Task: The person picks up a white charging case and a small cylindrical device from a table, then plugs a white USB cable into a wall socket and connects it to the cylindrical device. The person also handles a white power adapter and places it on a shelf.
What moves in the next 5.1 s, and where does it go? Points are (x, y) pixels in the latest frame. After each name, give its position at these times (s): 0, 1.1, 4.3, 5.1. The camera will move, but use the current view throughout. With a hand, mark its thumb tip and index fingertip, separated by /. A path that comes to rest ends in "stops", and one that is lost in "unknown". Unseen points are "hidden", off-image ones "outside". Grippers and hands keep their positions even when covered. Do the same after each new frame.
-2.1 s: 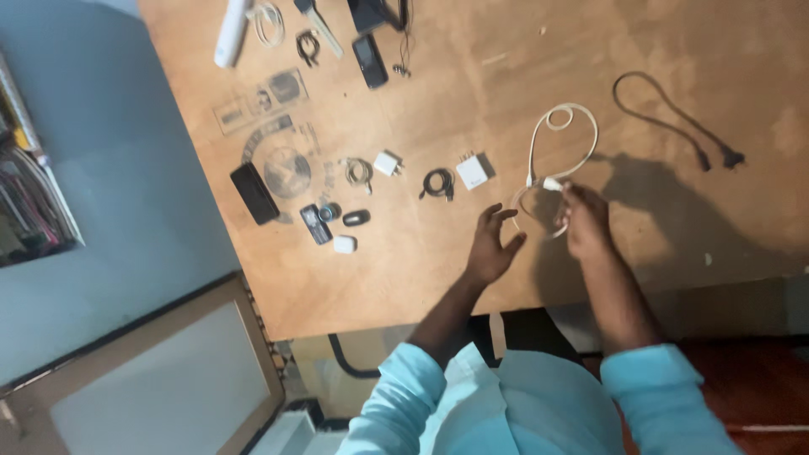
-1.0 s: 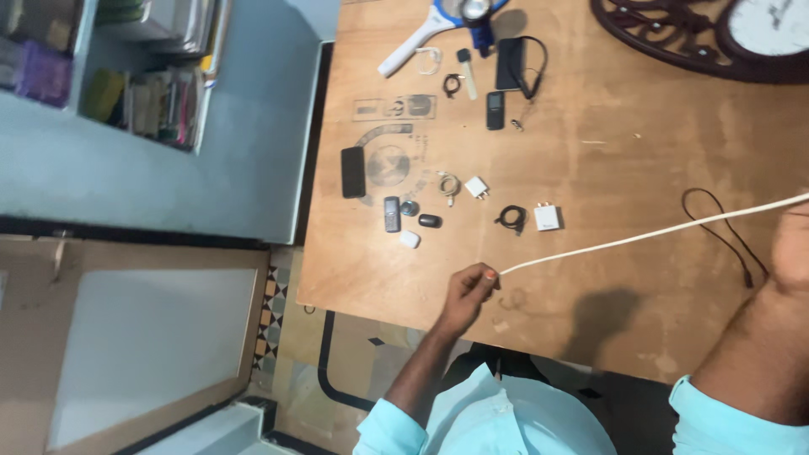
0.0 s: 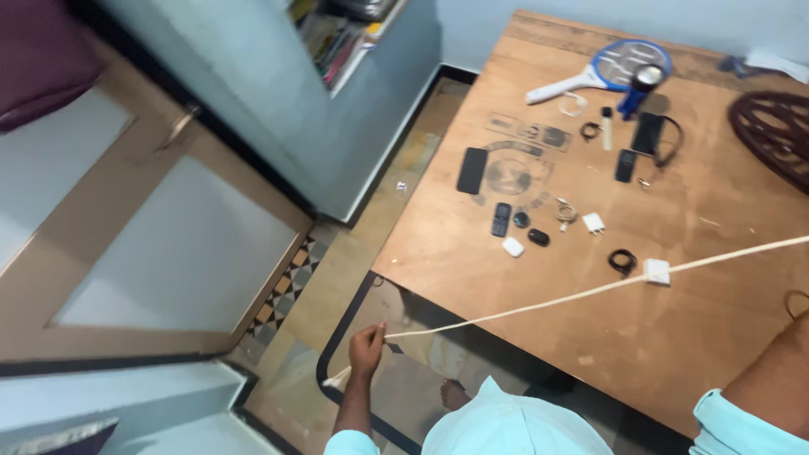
white USB cable: (582, 296) (311, 173) outside (207, 0)
left hand: (383, 325)/(381, 342) (260, 303)/(263, 298) outside outside

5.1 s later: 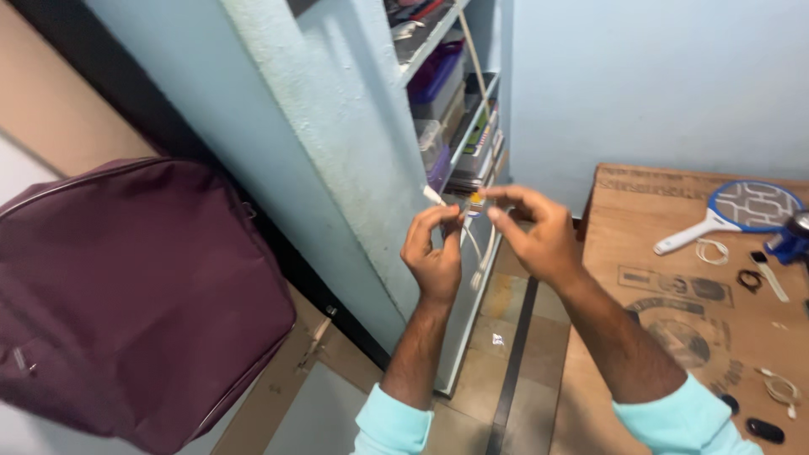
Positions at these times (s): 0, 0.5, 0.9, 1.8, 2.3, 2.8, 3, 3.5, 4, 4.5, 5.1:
white USB cable: (490, 246) (460, 206) (447, 210) (481, 274) stops
small blue metallic cylindrical device: (729, 404) (729, 404) (729, 404) (729, 404) (729, 404) (729, 404) (729, 404) (729, 404) (729, 404) (750, 423) (751, 431)
left hand: (457, 219)/(452, 212) (499, 305)/(481, 294) (477, 329)/(474, 324) outside outside outside outside (799, 386)/(793, 386) (745, 421)/(733, 419) (740, 448)/(722, 444) outside
right hand: (491, 213)/(488, 191) (538, 326)/(543, 304) (559, 346)/(562, 326) outside outside outside outside outside (778, 415)/(778, 401) (757, 434)/(753, 407) (753, 437)/(753, 413)

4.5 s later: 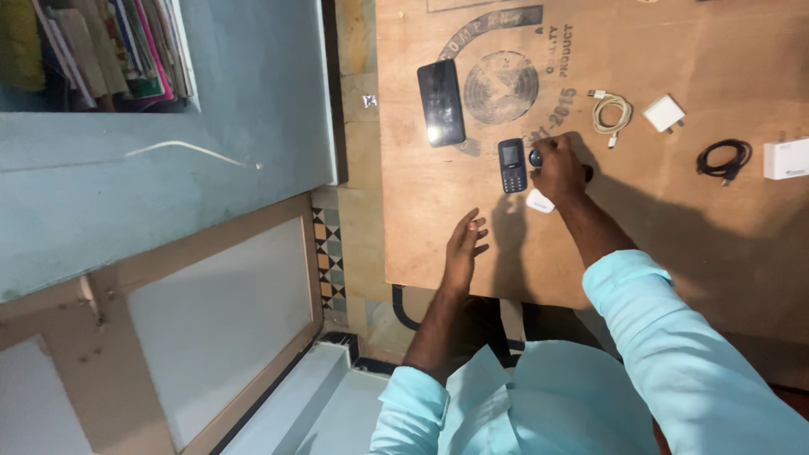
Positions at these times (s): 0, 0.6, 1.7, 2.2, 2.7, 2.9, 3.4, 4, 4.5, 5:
white USB cable: (133, 153) (133, 153) (133, 153) (133, 153) (133, 153) (133, 153) (94, 71) (156, 71) outside outside
small blue metallic cylindrical device: (537, 158) (529, 171) (299, 317) (217, 349) (171, 372) (153, 375) (130, 353) (115, 300) (79, 286) (35, 294)
left hand: (472, 223)/(476, 211) (477, 250)/(476, 234) (249, 421)/(201, 388) (160, 445)/(128, 419) (105, 453)/(105, 413) outside/(83, 417) (52, 419)/(47, 397) (47, 355)/(24, 345) outside outside
right hand: (533, 174)/(533, 144) (517, 186)/(522, 158) (240, 333)/(261, 345) (167, 412)/(175, 386) (165, 323)/(161, 311) (178, 235)/(177, 232) (164, 115)/(163, 96) (225, 116)/(231, 109) (82, 251)/(51, 245) outside

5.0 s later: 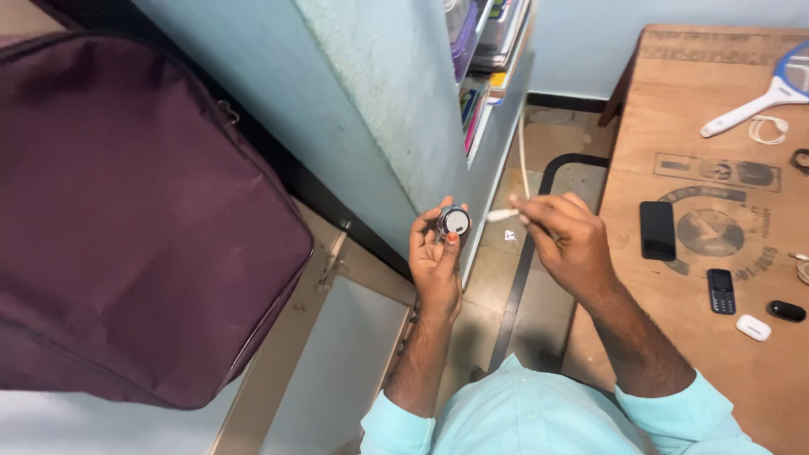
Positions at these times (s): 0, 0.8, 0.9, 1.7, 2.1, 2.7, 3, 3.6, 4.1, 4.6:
white USB cable: (522, 152) (645, 134) (662, 130) (741, 146) (708, 169) (576, 162) (558, 310) (532, 216) (513, 198) (508, 178)
small blue metallic cylindrical device: (454, 222) (536, 220) (543, 223) (567, 244) (548, 257) (452, 245) (398, 202) outside outside outside
left hand: (454, 232)/(438, 210) (552, 235)/(517, 198) (560, 239)/(525, 203) (586, 260)/(555, 230) (570, 269)/(541, 245) (474, 260)/(437, 229) (409, 229)/(376, 175) outside outside outside
right hand: (531, 222)/(517, 200) (588, 239)/(596, 229) (598, 240)/(605, 230) (635, 266)/(636, 255) (620, 282)/(614, 271) (525, 264)/(526, 242) (486, 120)/(491, 104) outside outside outside

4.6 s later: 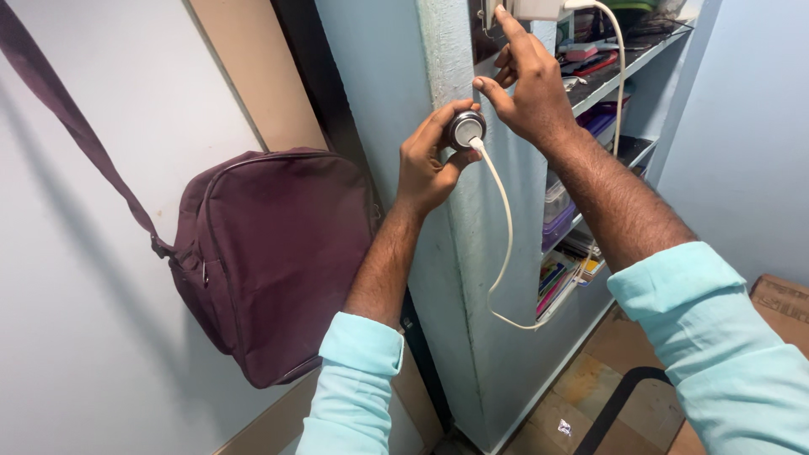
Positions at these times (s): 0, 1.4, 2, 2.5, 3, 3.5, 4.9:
white USB cable: (528, 327) (572, 371) (517, 349) (555, 367) (551, 355) (546, 355) outside
small blue metallic cylindrical device: (466, 130) (487, 198) (497, 196) (501, 199) (498, 187) (499, 176) (628, 309)
left hand: (485, 151)/(468, 100) (510, 204)/(481, 181) (513, 213)/(495, 185) (511, 218)/(498, 172) (513, 194)/(488, 163) (517, 184)/(488, 155) (628, 340)/(605, 287)
right hand: (476, 81)/(499, 9) (501, 234)/(507, 189) (511, 226)/(512, 182) (505, 221)/(506, 173) (506, 214)/(512, 171) (500, 210)/(519, 164) (631, 332)/(651, 295)

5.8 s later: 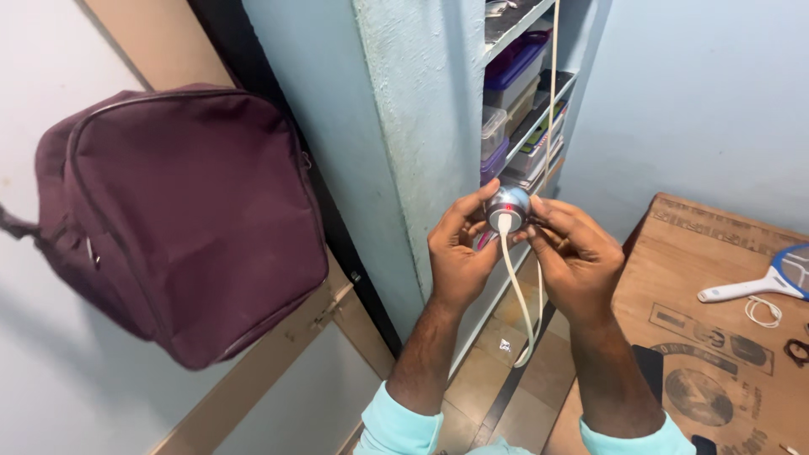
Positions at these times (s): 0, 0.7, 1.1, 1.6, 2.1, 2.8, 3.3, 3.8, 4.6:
white USB cable: (523, 361) (500, 327) (495, 318) (510, 324) (561, 353) (636, 384) (664, 390) (646, 383) (571, 345)
small blue metallic cylindrical device: (507, 210) (499, 191) (495, 188) (505, 193) (545, 209) (593, 229) (610, 237) (597, 229) (538, 203)
left hand: (518, 230)/(496, 182) (510, 211)/(490, 165) (503, 208)/(485, 162) (516, 213)/(494, 166) (555, 230)/(532, 184) (606, 252)/(576, 203) (625, 257)/(592, 208) (611, 250)/(579, 201) (548, 223)/(525, 178)
right hand: (530, 224)/(535, 199) (520, 227)/(527, 197) (503, 228)/(517, 193) (515, 233)/(530, 197) (556, 251)/(573, 213) (621, 258)/(632, 220) (639, 261)/(642, 230) (620, 252)/(627, 220) (556, 226)/(566, 194)

